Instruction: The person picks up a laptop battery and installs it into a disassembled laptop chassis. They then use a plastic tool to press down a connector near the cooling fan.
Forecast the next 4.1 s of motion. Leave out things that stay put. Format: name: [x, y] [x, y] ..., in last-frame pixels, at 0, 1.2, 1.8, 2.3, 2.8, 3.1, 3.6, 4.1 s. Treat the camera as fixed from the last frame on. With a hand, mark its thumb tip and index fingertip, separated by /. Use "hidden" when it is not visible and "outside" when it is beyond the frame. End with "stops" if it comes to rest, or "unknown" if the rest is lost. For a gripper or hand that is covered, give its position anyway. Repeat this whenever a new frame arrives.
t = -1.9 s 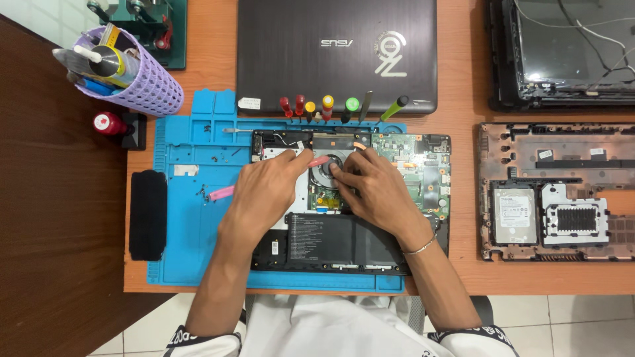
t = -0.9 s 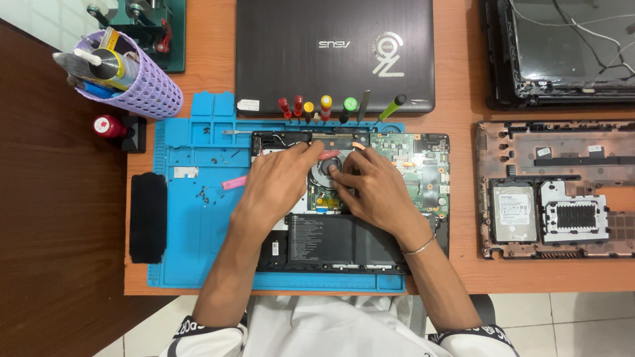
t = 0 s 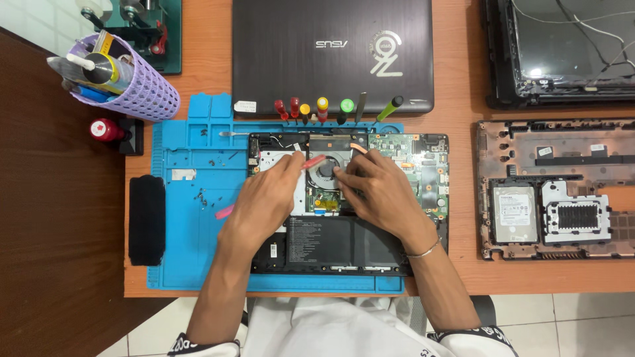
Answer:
pink plastic brush: [270, 186] [290, 205] [288, 202] [288, 203] [294, 206] [292, 202] [277, 170] [270, 159]
left hand: [288, 177]/[299, 152] [309, 191]/[312, 184] [305, 188]/[308, 180] [302, 192]/[308, 181] [306, 199]/[314, 183] [306, 191]/[314, 178] [293, 165]/[314, 152] [285, 161]/[304, 153]

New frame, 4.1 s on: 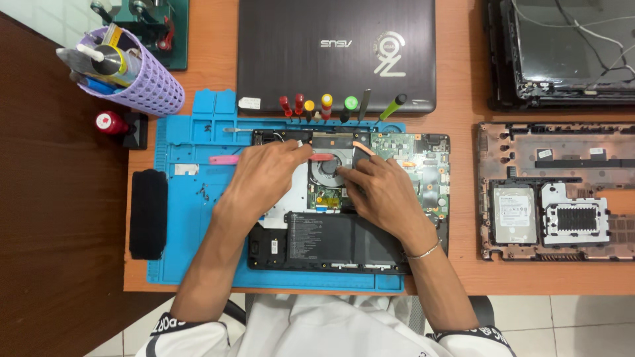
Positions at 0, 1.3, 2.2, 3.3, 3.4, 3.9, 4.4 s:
pink plastic brush: [272, 159] [261, 180] [267, 186] [263, 177] [257, 175] [265, 178] [267, 182]
left hand: [287, 160]/[306, 152] [285, 175]/[295, 166] [295, 182]/[306, 174] [286, 176]/[297, 167] [285, 171]/[294, 164] [288, 176]/[303, 167] [289, 183]/[303, 175]

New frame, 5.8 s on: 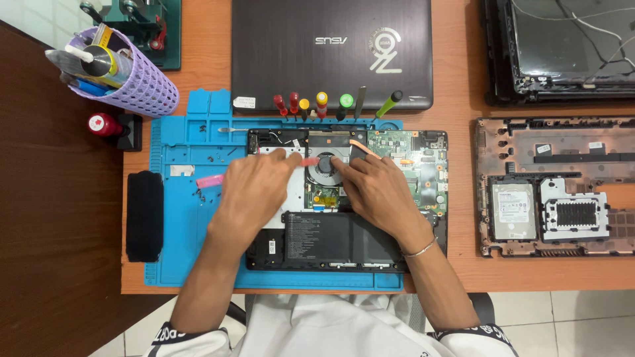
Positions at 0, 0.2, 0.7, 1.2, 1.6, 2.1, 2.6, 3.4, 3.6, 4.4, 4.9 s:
pink plastic brush: [258, 172] [264, 164] [269, 172] [277, 166] [280, 168] [263, 185] [266, 167] [262, 177] [271, 183] [274, 163] [263, 181]
left hand: [280, 167]/[294, 159] [283, 161]/[299, 152] [287, 170]/[301, 154] [293, 168]/[309, 155] [299, 166]/[313, 158] [286, 182]/[299, 173] [289, 164]/[301, 153] [287, 172]/[296, 166] [294, 181]/[305, 174] [294, 162]/[305, 153] [284, 182]/[298, 170]
right hand: [346, 180]/[334, 159] [347, 181]/[335, 157] [343, 186]/[337, 173] stops

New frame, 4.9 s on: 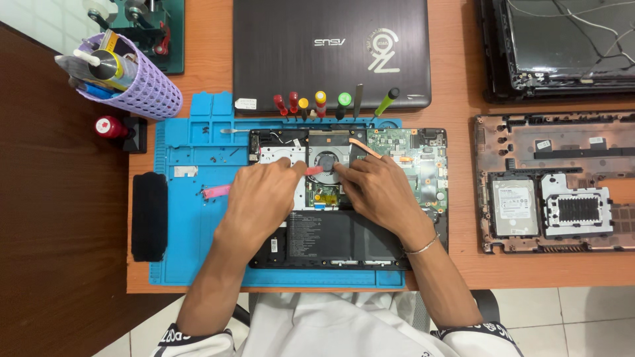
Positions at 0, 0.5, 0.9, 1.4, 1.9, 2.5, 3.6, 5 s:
pink plastic brush: [263, 181] [263, 183] [263, 185] [274, 164] [265, 163] [265, 172] [278, 164] [276, 185]
left hand: [284, 182]/[297, 170] [287, 178]/[294, 174] [288, 180]/[297, 173] [290, 169]/[305, 155] [284, 164]/[302, 151] [287, 171]/[297, 163] [302, 162]/[309, 157] [291, 181]/[302, 160]

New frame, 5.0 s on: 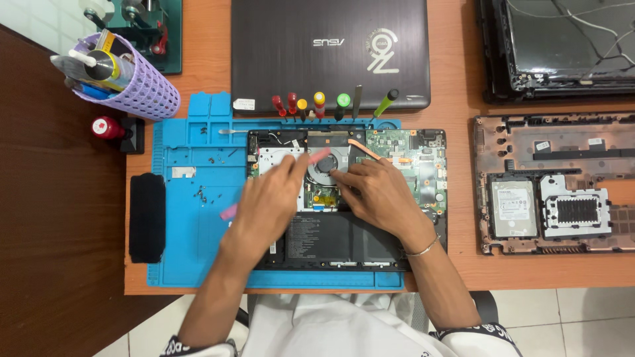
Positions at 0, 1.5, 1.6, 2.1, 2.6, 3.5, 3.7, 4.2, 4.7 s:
pink plastic brush: [275, 183] [290, 199] [295, 203] [295, 204] [294, 205] [285, 194] [278, 193] [276, 189] [279, 198]
left hand: [290, 180]/[301, 159] [301, 192]/[307, 176] [306, 197]/[313, 181] [306, 199]/[313, 182] [307, 197]/[314, 182] [296, 194]/[311, 173] [288, 187]/[303, 167] [289, 186]/[309, 155] [290, 193]/[304, 174]

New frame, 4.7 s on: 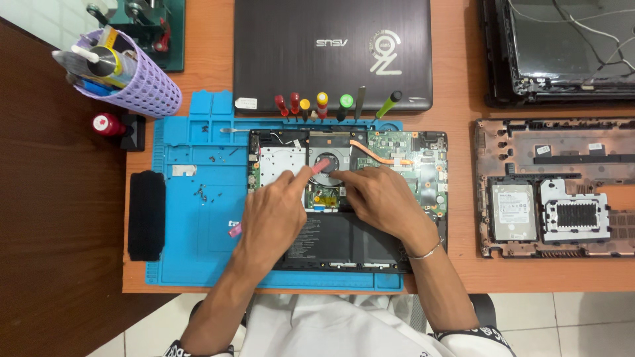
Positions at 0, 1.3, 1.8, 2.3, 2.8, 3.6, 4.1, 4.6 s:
pink plastic brush: [280, 197] [263, 180] [266, 172] [263, 186] [269, 180] [273, 169] [262, 180] [267, 179]
left hand: [291, 193]/[306, 173] [283, 179]/[314, 166] [285, 170]/[312, 154] [280, 188]/[306, 167] [283, 179]/[301, 157] [292, 169]/[322, 149] [279, 179]/[299, 160] [290, 175]/[313, 157]
right hand: [350, 188]/[334, 174] [352, 183]/[338, 173] [351, 184]/[336, 175] [356, 178]/[340, 166] [354, 184]/[340, 170] [356, 182]/[339, 162] stops

